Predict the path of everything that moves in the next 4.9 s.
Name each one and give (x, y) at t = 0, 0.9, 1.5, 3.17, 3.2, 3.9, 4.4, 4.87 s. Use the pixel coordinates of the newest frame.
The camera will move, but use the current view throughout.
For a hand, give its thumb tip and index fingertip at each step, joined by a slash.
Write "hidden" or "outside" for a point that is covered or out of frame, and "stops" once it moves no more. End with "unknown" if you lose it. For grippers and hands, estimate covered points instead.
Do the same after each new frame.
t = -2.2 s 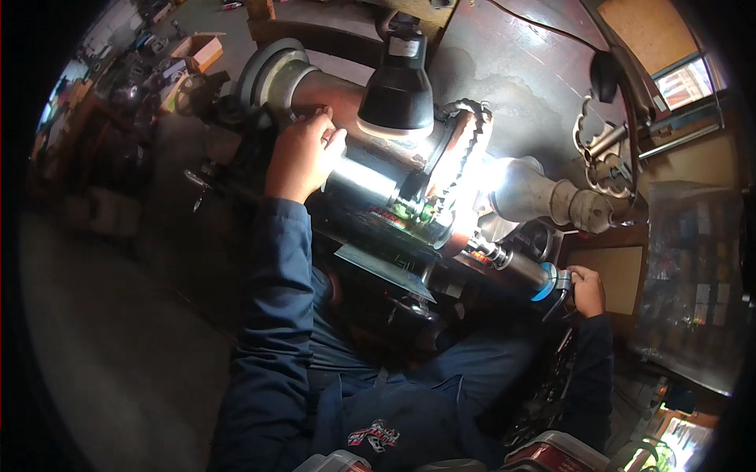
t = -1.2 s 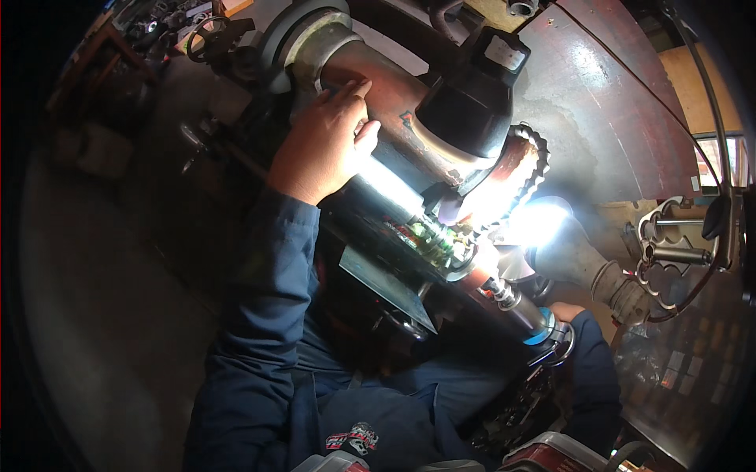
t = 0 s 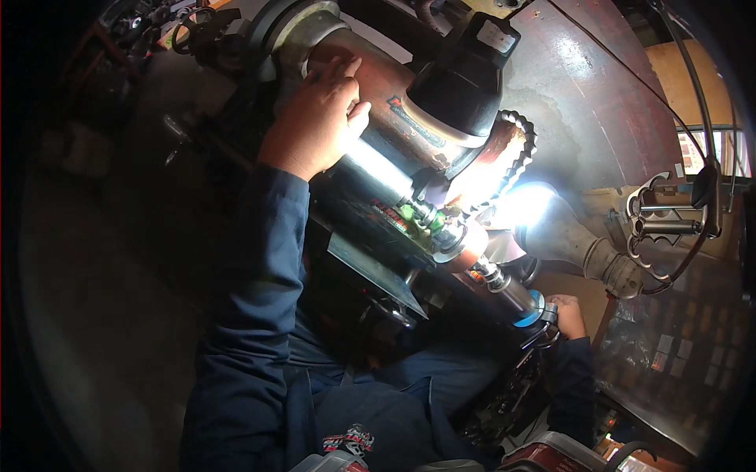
chrome handwheel: (547, 323) (553, 322) (549, 324) (539, 322) (540, 322) (530, 324) (531, 324) (537, 320)
steel camshaft: (450, 241) (455, 237) (450, 235) (408, 222) (407, 222) (387, 221) (388, 222) (400, 225)
red rocking cradle with steel cylinders: (465, 249) (469, 246) (465, 248) (442, 241) (441, 240) (428, 241) (430, 241) (436, 242)
left hand: (360, 102)/(358, 74) (361, 99)/(358, 72) (358, 101)/(360, 64) (347, 103)/(352, 66) (347, 104)/(352, 66) (351, 97)/(341, 90) (350, 100)/(343, 91) (345, 100)/(348, 82)
right hand: (553, 299)/(545, 304) (566, 314)/(564, 306) (546, 341)/(544, 335) (527, 335)/(525, 327) (526, 335)/(524, 327) (508, 345)/(506, 337) (515, 339)/(511, 331) (522, 337)/(517, 330)

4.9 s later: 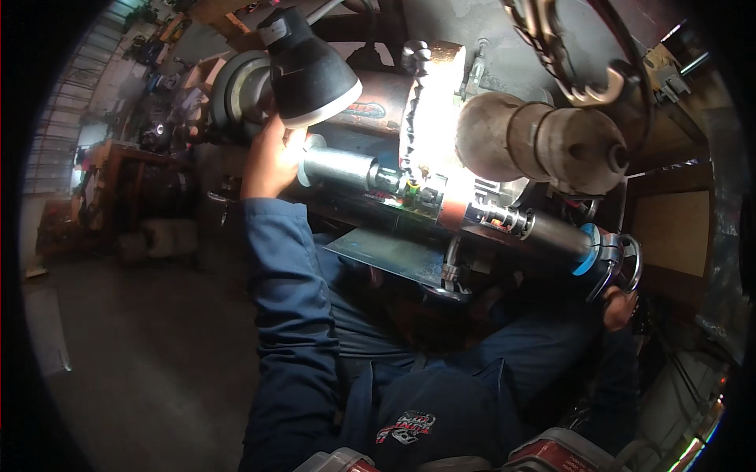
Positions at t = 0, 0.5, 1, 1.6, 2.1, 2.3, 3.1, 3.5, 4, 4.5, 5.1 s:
chrome handwheel: (626, 263) (638, 265) (642, 273) (647, 271) (651, 269) (650, 270) (636, 261) (638, 264) stops
steel camshaft: (446, 201) (480, 201) (517, 205) (534, 204) (540, 204) (540, 200) (490, 181) (498, 189) (503, 198) (506, 198) (517, 204)
red rocking cradle with steel cylinders: (454, 205) (475, 206) (494, 205) (503, 205) (510, 206) (510, 204) (472, 198) (480, 200) (474, 201) (479, 201) (489, 203)
left hand: (305, 124)/(305, 109) (315, 120)/(300, 93) (315, 115)/(303, 97) (313, 114)/(302, 103) (312, 116)/(300, 98) (314, 115)/(302, 100) (304, 136)/(283, 118) (304, 144)/(292, 140) stops
right hand: (613, 289)/(607, 281) (639, 263)/(631, 267) (641, 238)/(633, 251) (629, 242)/(624, 253) (629, 241)/(626, 253) (624, 241)/(623, 252) (637, 273)/(657, 265) (624, 291)/(639, 283) (644, 287)/(653, 265) (657, 264)/(657, 249) (647, 229)/(642, 233)

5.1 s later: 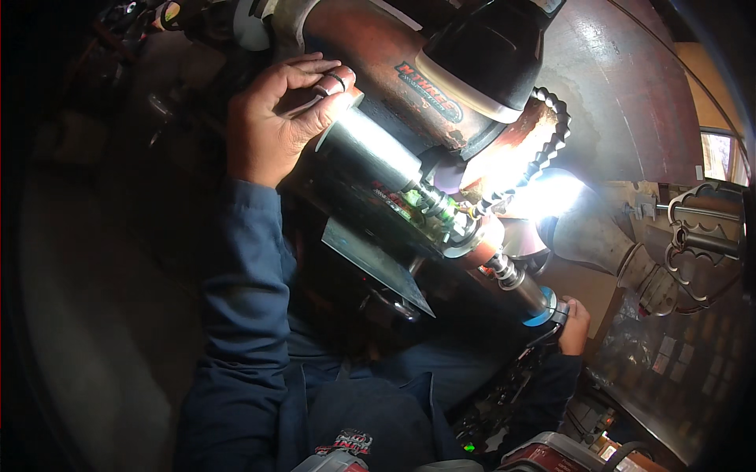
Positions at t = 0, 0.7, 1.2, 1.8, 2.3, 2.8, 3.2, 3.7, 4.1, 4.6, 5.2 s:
chrome handwheel: (559, 323) (557, 329) (557, 329) (556, 325) (558, 320) (547, 315) (539, 315) (538, 320) (541, 322) (543, 324) (549, 324)
steel camshaft: (465, 235) (471, 241) (471, 245) (457, 232) (439, 211) (416, 204) (393, 198) (385, 206) (386, 208) (390, 210) (397, 212)
red rocking cradle with steel cylinders: (482, 243) (485, 247) (485, 249) (479, 243) (471, 237) (451, 227) (434, 221) (432, 227) (435, 230) (446, 236) (454, 240)
left hand: (344, 97)/(335, 82) (347, 94)/(336, 79) (347, 97)/(338, 80) (341, 98)/(334, 81) (333, 93)/(323, 80) (320, 87)/(314, 76) (310, 81)/(303, 70) (308, 81)/(302, 74) (289, 79)/(283, 76) (302, 85)/(297, 78) (299, 84)/(291, 74)
right hand: (576, 298)/(568, 298) (552, 299)/(550, 302) (547, 306)/(545, 305) (553, 298)/(550, 307) (550, 329)/(571, 308) (505, 310)/(523, 299) (493, 309)/(513, 303) (496, 310)/(516, 308) (508, 315)/(528, 316) (524, 327)/(542, 332) (542, 335)/(553, 330)

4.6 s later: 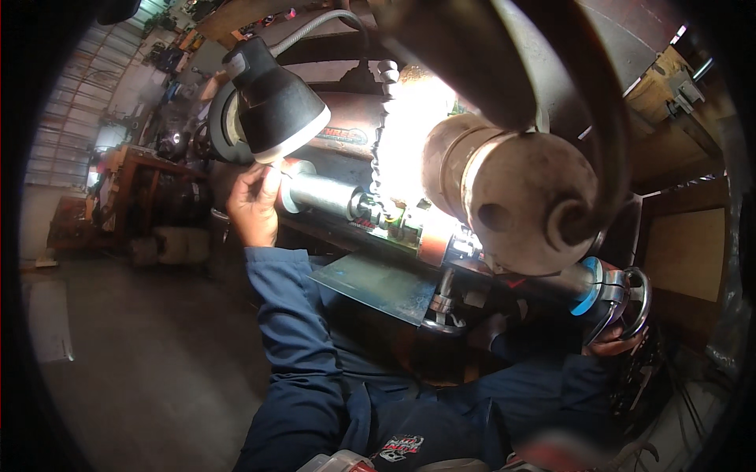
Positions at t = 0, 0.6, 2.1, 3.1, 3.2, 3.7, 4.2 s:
steel camshaft: (425, 231) (426, 231) (418, 234) (431, 228) (432, 227) (447, 227) (468, 216)
red rocking cradle with steel cylinders: (435, 238) (435, 240) (432, 242) (439, 235) (441, 235) (450, 234) (462, 230)
left hand: (274, 173)/(270, 170) (273, 173)/(268, 168) (273, 174)/(265, 168) (276, 170)/(271, 165) (277, 170)/(271, 164) (281, 170)/(277, 167) (288, 163)/(284, 162)
right hand: (609, 315)/(635, 314) (626, 320)/(646, 309) (644, 275)/(641, 286) (624, 264)/(632, 281) (625, 269)/(629, 282) (629, 278)/(624, 276) (633, 248)/(636, 264)

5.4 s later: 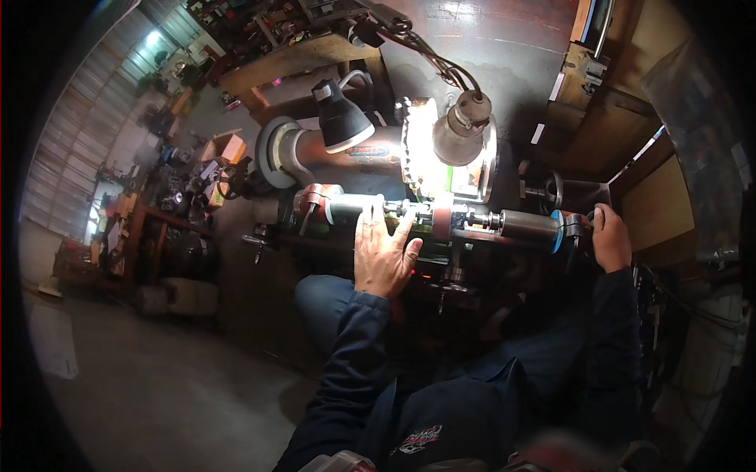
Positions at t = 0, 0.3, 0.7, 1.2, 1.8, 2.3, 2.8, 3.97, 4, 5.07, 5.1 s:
left hand: (420, 240)/(410, 210) (420, 238)/(411, 210) (419, 234)/(411, 208) (419, 235)/(411, 210) (422, 233)/(411, 208) (421, 234)/(412, 209) (421, 234)/(411, 210) (420, 234)/(408, 210) (420, 234)/(408, 210) (450, 252)/(438, 229) (464, 259)/(452, 234)
right hand: (598, 207)/(598, 206) (602, 216)/(603, 206) (596, 248)/(613, 228) (598, 214)/(599, 205) (604, 239)/(614, 217) (601, 241)/(613, 222) (601, 232)/(609, 214) (597, 239)/(599, 242) (596, 244)/(597, 245) (601, 230)/(609, 223) (599, 225)/(608, 220)

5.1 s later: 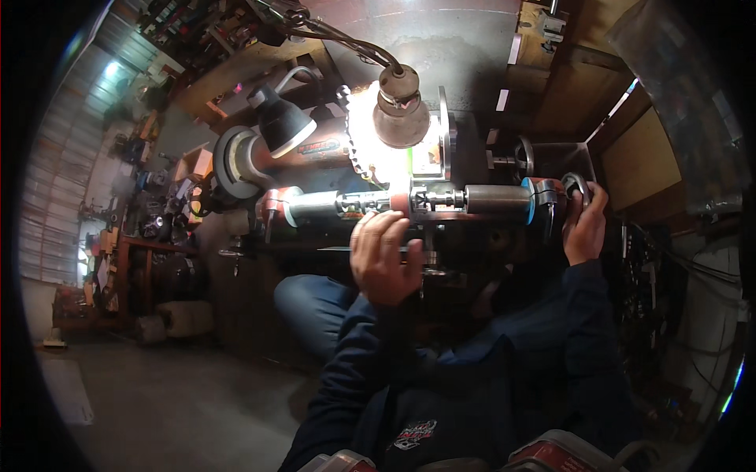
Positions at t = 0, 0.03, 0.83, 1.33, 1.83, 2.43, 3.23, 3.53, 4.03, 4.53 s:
chrome handwheel: (574, 198) (576, 198) (574, 195) (573, 193) (575, 193) (576, 192) (580, 218) (577, 219) stops
steel camshaft: (399, 201) (398, 200) (400, 200) (399, 199) (400, 202) (403, 204) (407, 232) (405, 235) stops
red rocking cradle with steel cylinders: (400, 202) (400, 201) (401, 203) (399, 203) (401, 205) (403, 206) (409, 227) (405, 230) stops
left hand: (416, 237)/(399, 214) (431, 242)/(415, 218) (466, 233)/(450, 199) unknown
right hand: (580, 193)/(589, 185) (578, 188)/(587, 181) (578, 172)/(576, 170) (569, 163)/(574, 176) (572, 165)/(573, 177) (582, 173)/(579, 170) (590, 204)/(587, 194) (585, 198)/(583, 194) (589, 215)/(588, 202) (583, 203)/(582, 198)

